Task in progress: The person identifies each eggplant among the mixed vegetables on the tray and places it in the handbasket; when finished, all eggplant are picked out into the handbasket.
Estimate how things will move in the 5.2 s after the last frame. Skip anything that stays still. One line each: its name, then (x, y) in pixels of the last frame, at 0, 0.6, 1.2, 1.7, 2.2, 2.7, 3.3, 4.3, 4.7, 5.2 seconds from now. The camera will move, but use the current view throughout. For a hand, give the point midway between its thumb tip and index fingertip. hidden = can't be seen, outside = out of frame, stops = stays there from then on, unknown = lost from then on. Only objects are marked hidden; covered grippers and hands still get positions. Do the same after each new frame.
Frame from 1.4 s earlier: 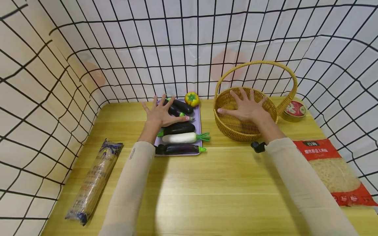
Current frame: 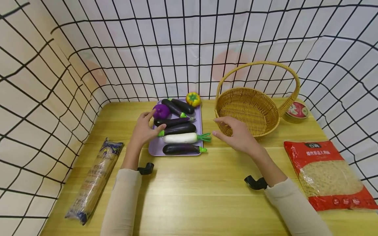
dark purple eggplant with green stem: (184, 149) (184, 149) (183, 149) (182, 149) (197, 137) (234, 114) (242, 104) (242, 106) stops
left hand: (163, 117) (156, 125) stops
right hand: (216, 127) (200, 143) (192, 149) (191, 148) (209, 136) (242, 116) (251, 106) (248, 103) (237, 110) (212, 121)

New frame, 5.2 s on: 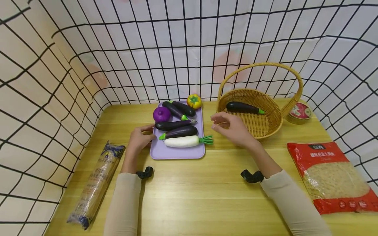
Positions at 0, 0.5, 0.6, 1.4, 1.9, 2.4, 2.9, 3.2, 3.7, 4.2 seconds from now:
dark purple eggplant with green stem: (180, 132) (180, 132) (180, 132) (179, 132) (179, 132) (185, 127) (197, 124) (209, 123) (231, 121) (244, 114)
right hand: (214, 122) (201, 126) (200, 127) (192, 128) (191, 129) (196, 126) (211, 124) (224, 123) (245, 120) (255, 114)

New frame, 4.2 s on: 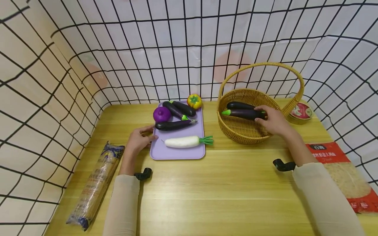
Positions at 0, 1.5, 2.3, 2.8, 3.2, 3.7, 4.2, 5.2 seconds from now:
dark purple eggplant with pale stem: (175, 125) (175, 125) (175, 125) (175, 125) (175, 125) (175, 126) (176, 128) (191, 122)
right hand: (256, 114) (238, 117) (202, 121) (196, 121) (192, 121) (188, 124) (182, 126) (197, 122)

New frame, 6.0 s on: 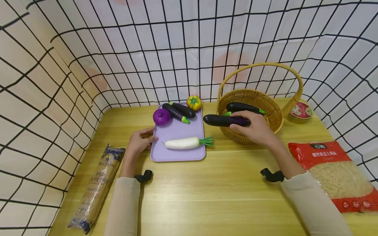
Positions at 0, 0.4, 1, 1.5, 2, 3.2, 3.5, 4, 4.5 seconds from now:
dark purple eggplant with pale stem: (227, 121) (241, 120) (242, 120) (242, 121) (239, 122) stops
right hand: (233, 122) (247, 121) (247, 120) (247, 119) (237, 116) (193, 121) (190, 120) (186, 121) (184, 121)

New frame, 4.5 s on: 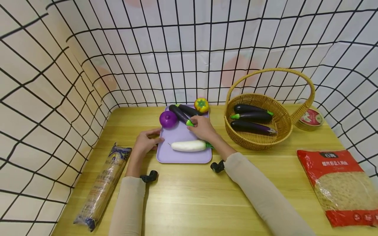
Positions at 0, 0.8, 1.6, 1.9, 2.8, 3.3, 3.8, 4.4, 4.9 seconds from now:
dark purple eggplant with green stem: (181, 115) (183, 117) (186, 119) (189, 117) (218, 120) (245, 124) (254, 133) (255, 135) (257, 136)
right hand: (191, 123) (193, 125) (197, 126) (200, 125) (232, 125) (258, 128) (266, 133) (263, 132) (247, 125)

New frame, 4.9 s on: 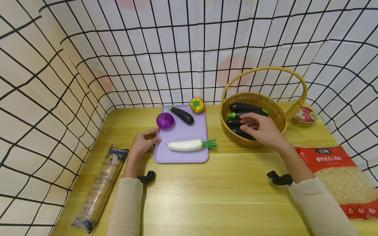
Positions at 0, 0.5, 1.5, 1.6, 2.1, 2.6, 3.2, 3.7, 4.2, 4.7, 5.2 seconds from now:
dark purple eggplant with green stem: (182, 115) (182, 115) (182, 115) (182, 115) (183, 114) (182, 114) (191, 114) (204, 119) (229, 120) (250, 117) (251, 117)
right hand: (242, 123) (217, 123) (195, 118) (194, 118) (190, 115) (191, 116) (200, 116) (216, 120) (243, 122) (265, 119) (266, 118)

